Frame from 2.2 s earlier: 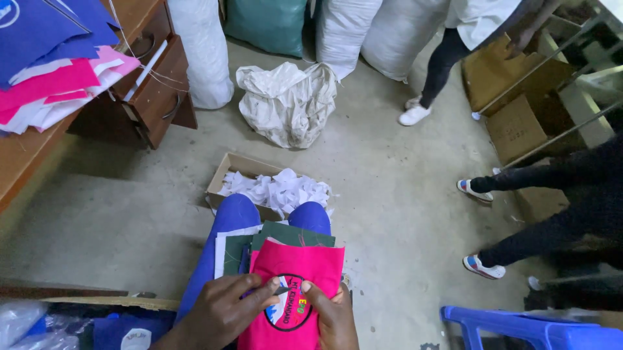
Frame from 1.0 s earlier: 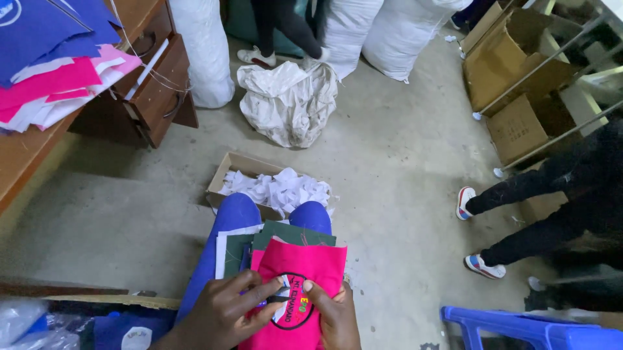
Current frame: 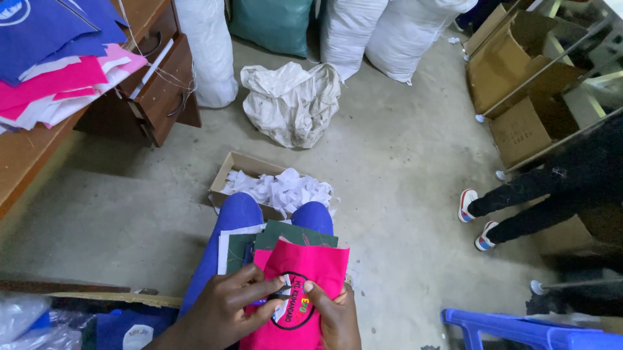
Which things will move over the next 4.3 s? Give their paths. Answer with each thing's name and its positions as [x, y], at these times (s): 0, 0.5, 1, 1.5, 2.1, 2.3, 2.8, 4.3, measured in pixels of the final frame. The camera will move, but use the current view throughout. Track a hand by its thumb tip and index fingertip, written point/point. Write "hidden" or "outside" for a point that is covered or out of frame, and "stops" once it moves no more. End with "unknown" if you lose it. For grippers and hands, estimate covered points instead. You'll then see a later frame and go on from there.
pink fabric piece with round embroidered logo: [296, 295] [298, 295] [297, 294] [298, 294] [298, 295] [298, 295] [299, 295] [307, 285]
left hand: [277, 303]/[284, 276] [277, 300]/[288, 277] [282, 306]/[288, 280] [276, 304]/[284, 277] [275, 303]/[286, 277] [276, 306]/[286, 277] [279, 304]/[289, 278] [280, 316]/[278, 296]
right hand: [306, 280]/[306, 266] [305, 280]/[303, 270] [302, 281]/[301, 265] [303, 277]/[304, 262] [304, 278]/[305, 262] [304, 278]/[305, 262] [303, 281]/[302, 267] [336, 267]/[320, 259]

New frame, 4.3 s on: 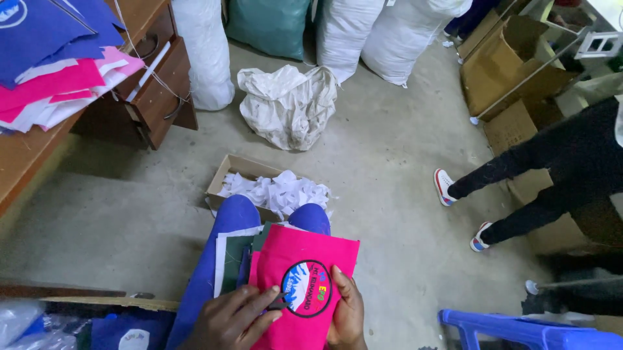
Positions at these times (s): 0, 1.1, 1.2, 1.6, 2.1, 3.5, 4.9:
pink fabric piece with round embroidered logo: [306, 286] [307, 284] [306, 287] [300, 291] [299, 294] [299, 290] [293, 293]
small thread snips with purple handle: [276, 303] [287, 310] [281, 302] [277, 290] [278, 294] [273, 294] [266, 294]
left hand: [279, 317]/[276, 297] [284, 323]/[284, 300] [282, 321]/[281, 293] [277, 309]/[275, 281] [276, 313]/[279, 283] [270, 309]/[276, 284] [267, 311]/[267, 285]
right hand: [334, 267]/[318, 260] [331, 267]/[306, 257] [332, 270]/[307, 260] [324, 272]/[298, 265] [322, 273]/[292, 267] [323, 269]/[294, 267] [312, 275]/[305, 264]

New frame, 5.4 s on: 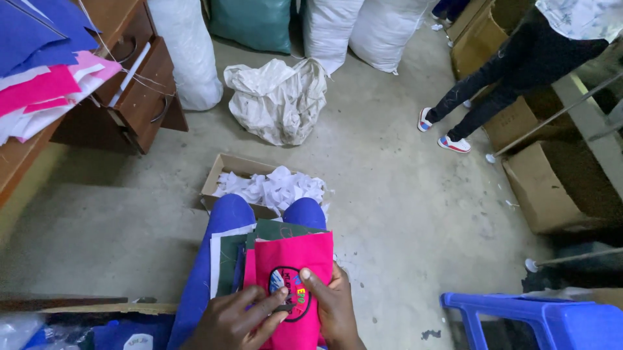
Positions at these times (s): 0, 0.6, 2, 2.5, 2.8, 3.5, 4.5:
pink fabric piece with round embroidered logo: [291, 288] [287, 288] hidden hidden [289, 280] [292, 270] [291, 261]
purple lighter: hidden hidden outside outside outside [196, 214] [196, 281]
left hand: [283, 312]/[286, 292] [284, 315]/[281, 311] [205, 260]/[197, 242] outside unknown

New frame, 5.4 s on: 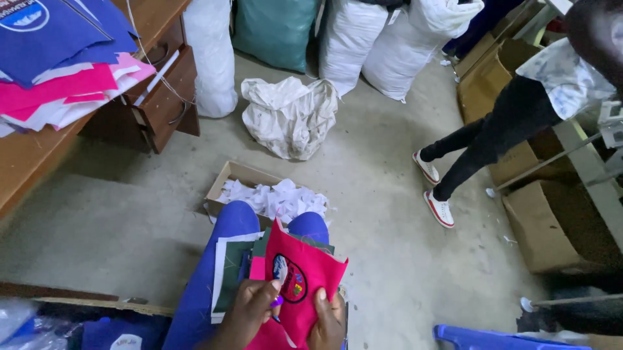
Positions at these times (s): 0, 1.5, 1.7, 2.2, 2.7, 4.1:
right hand: [321, 291]/[315, 275] [314, 291]/[306, 270] [317, 290]/[309, 271] [320, 290]/[315, 272] [309, 294]/[301, 273] [332, 279]/[324, 270]

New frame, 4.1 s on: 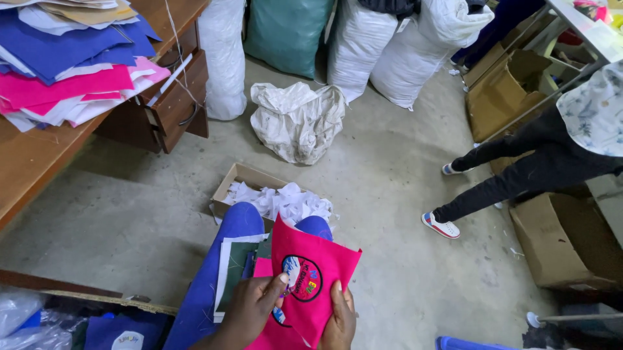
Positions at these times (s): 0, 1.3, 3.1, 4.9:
pink fabric piece with round embroidered logo: hidden [261, 312] [302, 318] [302, 318]
purple lighter: [282, 295] outside outside outside
stack of tan embroidered fabric pieces: [83, 12] [83, 12] outside [47, 166]
left hand: [285, 276]/[277, 305] outside [54, 10]/outside [71, 110]/[44, 85]
right hand: [337, 283]/[329, 273] [303, 282]/[317, 261] unknown

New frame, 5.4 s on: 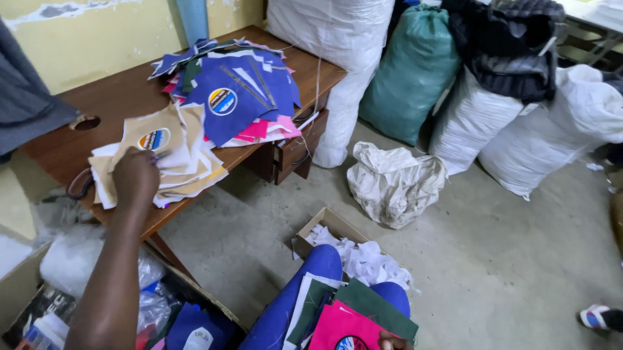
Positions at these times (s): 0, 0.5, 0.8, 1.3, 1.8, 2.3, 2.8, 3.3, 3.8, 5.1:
small thread snips with purple handle: hidden outside outside [331, 307] [321, 297] [315, 279] stops
tan fabric piece with Mt. Kilimanjaro logo: [154, 140] [344, 319] [377, 334] [381, 323] outside [380, 321] [383, 317] [384, 319] [382, 316] [396, 312]
left hand: [145, 163]/[151, 164] outside [353, 345]/[357, 330] [359, 314]/[365, 311] [345, 311]/[347, 300] [345, 292]/[348, 277] [342, 291]/[343, 293] [344, 294]/[341, 298] [341, 287]/[344, 287] [340, 287]/[326, 295]

